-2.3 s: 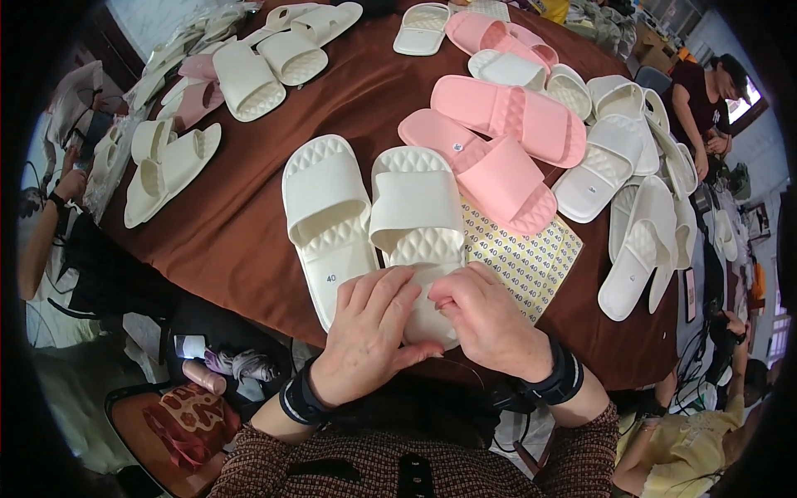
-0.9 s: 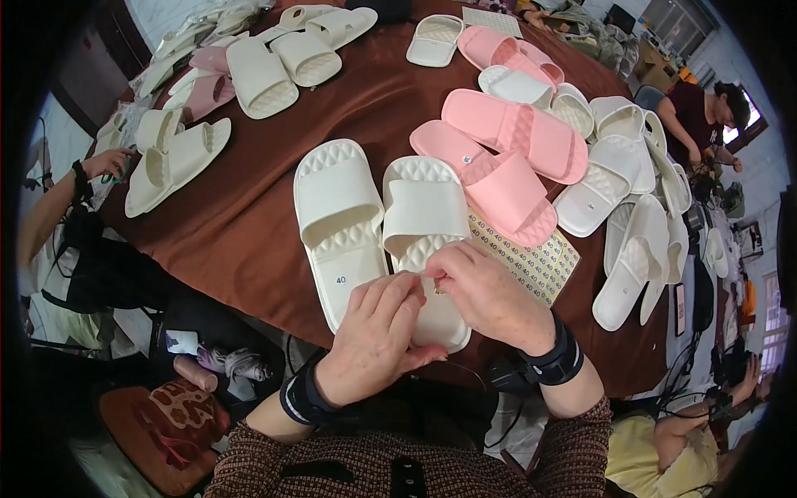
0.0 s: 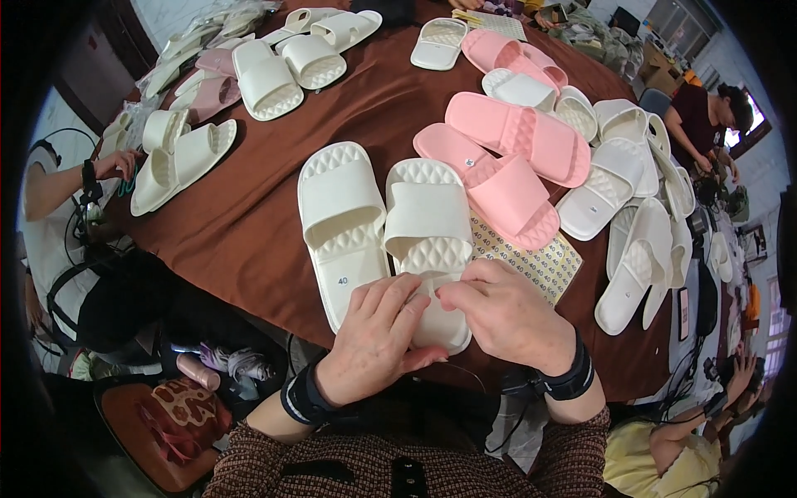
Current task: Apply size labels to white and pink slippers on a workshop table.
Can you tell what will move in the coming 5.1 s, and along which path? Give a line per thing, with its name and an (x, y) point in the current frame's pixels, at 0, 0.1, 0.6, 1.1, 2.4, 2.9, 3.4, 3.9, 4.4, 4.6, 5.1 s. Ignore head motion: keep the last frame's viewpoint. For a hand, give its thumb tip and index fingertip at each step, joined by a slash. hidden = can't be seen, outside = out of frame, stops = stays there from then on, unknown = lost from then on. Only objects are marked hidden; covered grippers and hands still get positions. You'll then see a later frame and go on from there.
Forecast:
white slipper: (342, 233) (342, 233) (342, 233) (342, 233) (342, 233) (342, 233) (345, 236) (338, 228) (335, 212) (342, 232) (353, 250)
white slipper: (430, 251) (430, 251) (424, 252) (435, 267) (435, 267) (435, 267) (428, 252) (454, 253) (516, 241) (456, 242) (398, 256)
left hand: (433, 355)/(428, 294) (433, 356)/(430, 294) (432, 354)/(423, 294) (325, 336)/(327, 288) (351, 342)/(351, 271) (300, 242)/(294, 214) (322, 237)/(309, 180) (311, 226)/(299, 162) (303, 229)/(265, 176) (318, 244)/(271, 187) (337, 277)/(311, 233)
right hand: (463, 313)/(452, 301) (468, 313)/(453, 305) (488, 269)/(479, 261) (505, 307)/(487, 292) unknown

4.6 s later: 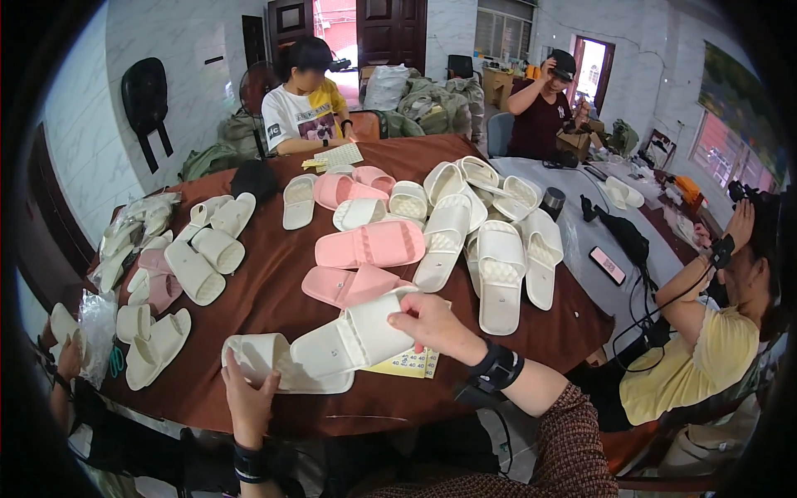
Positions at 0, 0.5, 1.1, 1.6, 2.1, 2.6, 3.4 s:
white slipper: (284, 364) (292, 370) (297, 358) (338, 355) (470, 182) (476, 193) (473, 197)
white slipper: (352, 337) (321, 363) (334, 355) (380, 344) (503, 200) stops
left hand: (272, 375)/(227, 348) (291, 391)/(262, 367) (232, 375)/(207, 351) (283, 361)/(267, 329) (318, 369)/(311, 343) (323, 375)/(319, 357) (204, 301)/(195, 302)
right hand: (389, 317)/(398, 323) (345, 353)/(349, 363) (367, 348)/(363, 352) (418, 335)/(405, 334) (533, 207)/(530, 210) (520, 216)/(521, 200) (511, 252)/(495, 224)

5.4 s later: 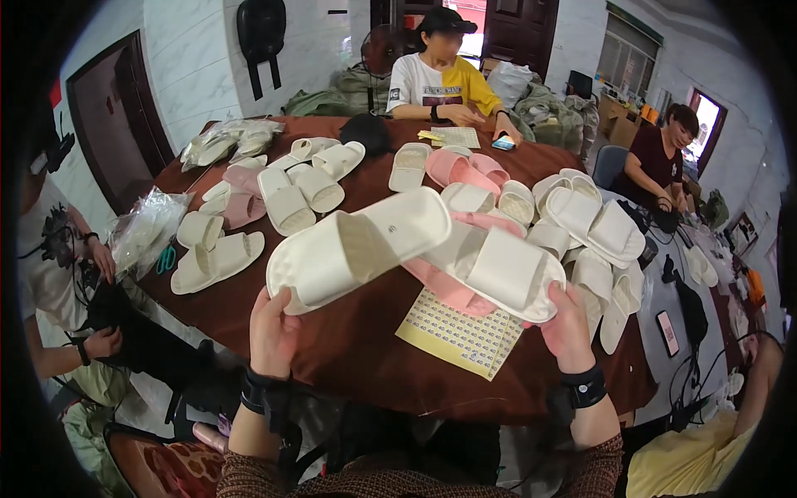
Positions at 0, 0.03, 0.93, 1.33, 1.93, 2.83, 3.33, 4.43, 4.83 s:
white slipper: (359, 249) (353, 250) (347, 308) (338, 301) stops
white slipper: (487, 264) (484, 267) (413, 304) (411, 306) (371, 315) (395, 306) stops
left hand: (284, 288)/(288, 268) (284, 292)/(287, 273) (349, 304)/(344, 285) (380, 312)/(381, 306) (309, 268)/(329, 262) (301, 327)/(299, 306) (362, 367)/(368, 342) (445, 394)/(447, 368) (444, 395)/(446, 369)
right hand: (554, 279)/(538, 269) (550, 282)/(535, 272) (452, 345)/(439, 327) (450, 345)/(437, 335) (494, 311)/(482, 304) (487, 357)/(484, 352) (484, 355)/(478, 349) stops

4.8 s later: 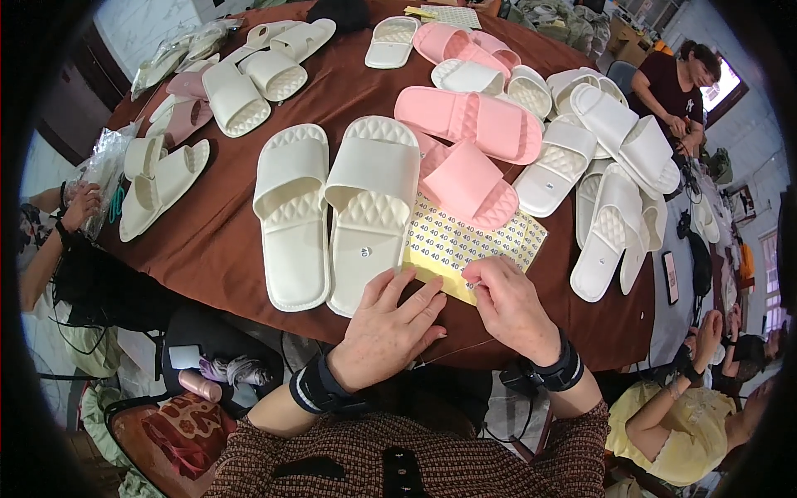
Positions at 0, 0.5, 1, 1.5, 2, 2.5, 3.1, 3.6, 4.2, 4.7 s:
left hand: (436, 331)/(439, 299) (436, 331)/(439, 297) (435, 332)/(441, 299) (448, 328)/(452, 290) stops

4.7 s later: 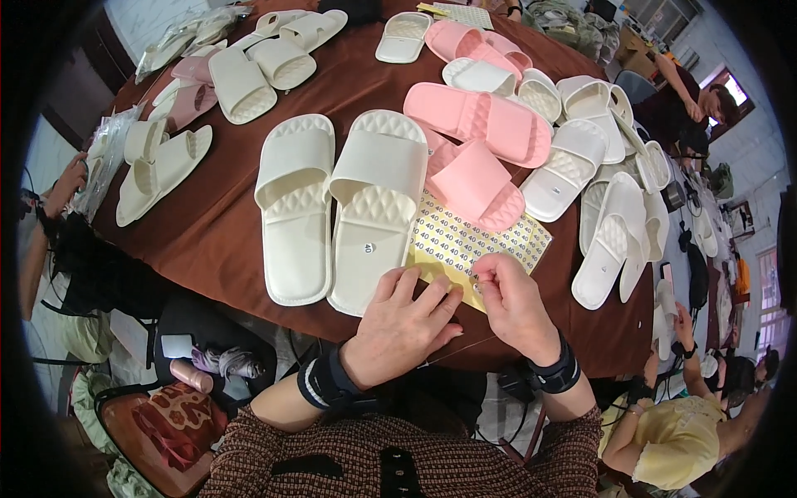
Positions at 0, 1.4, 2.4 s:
small round size sticker: (474, 280) (297, 232) (306, 214)
left hand: (449, 329)/(458, 292) (305, 279)/(279, 246) (306, 276)/(305, 246)
right hand: (483, 280)/(482, 268) (309, 230)/(299, 222) (310, 213)/(306, 200)

